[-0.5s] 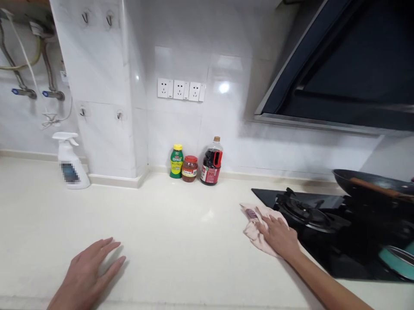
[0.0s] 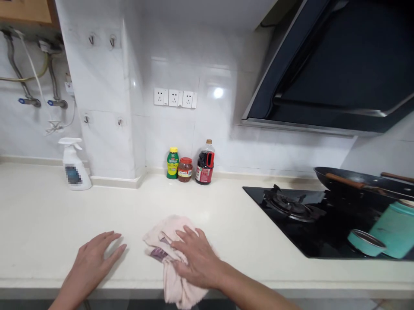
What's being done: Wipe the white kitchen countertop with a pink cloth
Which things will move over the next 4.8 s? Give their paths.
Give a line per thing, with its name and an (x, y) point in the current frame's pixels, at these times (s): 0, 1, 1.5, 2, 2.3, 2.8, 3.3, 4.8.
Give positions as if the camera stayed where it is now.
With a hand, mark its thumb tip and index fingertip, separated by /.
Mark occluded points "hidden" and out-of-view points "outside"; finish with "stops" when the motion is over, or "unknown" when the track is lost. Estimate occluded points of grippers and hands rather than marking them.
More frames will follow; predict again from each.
pink cloth: (177, 258) (227, 254) (218, 203) (160, 198) (126, 216) (188, 222) (266, 256) (312, 265)
left hand: (121, 247)/(119, 237) (149, 257)/(149, 242) unknown
right hand: (175, 264)/(171, 245) (240, 270)/(231, 253) (213, 200)/(213, 194) (152, 196)/(156, 190) (119, 219)/(120, 210) (185, 223)/(183, 213) (262, 255)/(258, 244) (335, 297)/(323, 267)

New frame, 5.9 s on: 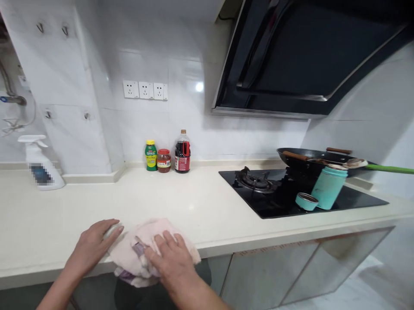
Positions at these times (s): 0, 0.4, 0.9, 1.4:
pink cloth: (148, 250) (245, 235) (206, 246) (129, 261)
left hand: (120, 228)/(119, 224) (121, 230)/(120, 225) (121, 230)/(119, 223) (113, 234)/(116, 222)
right hand: (152, 261)/(147, 248) (258, 251)/(249, 228) (211, 258)/(195, 235) (108, 293)/(112, 252)

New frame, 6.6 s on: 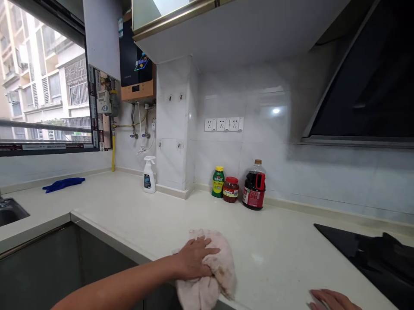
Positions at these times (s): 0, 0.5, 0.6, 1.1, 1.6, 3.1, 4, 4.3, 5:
pink cloth: (207, 269) (189, 225) (197, 218) (267, 241) (208, 238) (213, 274) (278, 225) (303, 238) outside
left hand: (212, 278)/(218, 251) (199, 221)/(195, 210) (210, 215)/(201, 204) (293, 254)/(277, 230) (215, 238)/(218, 226) (195, 238)/(199, 235) (194, 258)/(197, 243) (197, 251)/(198, 241) (200, 254)/(200, 243)

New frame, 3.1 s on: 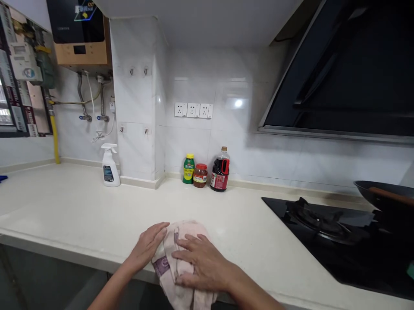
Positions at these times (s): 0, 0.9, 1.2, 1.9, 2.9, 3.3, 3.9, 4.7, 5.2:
pink cloth: (183, 263) (237, 204) (254, 212) (313, 292) (178, 243) (253, 244) (292, 298) (327, 271) (383, 301)
left hand: (165, 230)/(170, 226) (165, 249)/(168, 234) (168, 243)/(169, 232) (170, 245)/(171, 233) (166, 233)/(167, 221) (170, 238)/(170, 230) (171, 243)/(170, 233) stops
right hand: (176, 289)/(170, 257) (234, 201)/(234, 198) (249, 211)/(248, 207) outside/(314, 293) (170, 261)/(167, 238) (248, 244)/(248, 233) (299, 293)/(291, 274) (343, 292)/(337, 289) outside/(388, 302)

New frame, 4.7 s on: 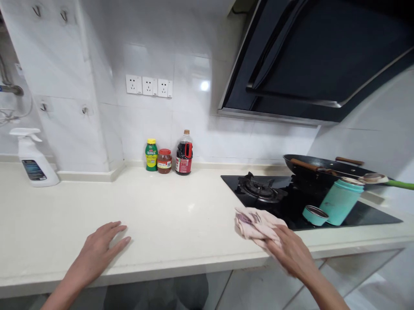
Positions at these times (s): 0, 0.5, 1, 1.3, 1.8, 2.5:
pink cloth: (260, 227) (289, 238) (192, 246) (161, 271) (291, 259) (149, 277)
left hand: (126, 239)/(125, 229) (127, 240)/(126, 229) (128, 240)/(127, 229) (127, 240)/(126, 229) (129, 240)/(127, 230) (121, 262)/(126, 240)
right hand: (268, 240)/(265, 238) (294, 247)/(292, 237) (191, 273)/(192, 244) (174, 295)/(164, 284) (303, 280)/(292, 268) outside/(128, 286)

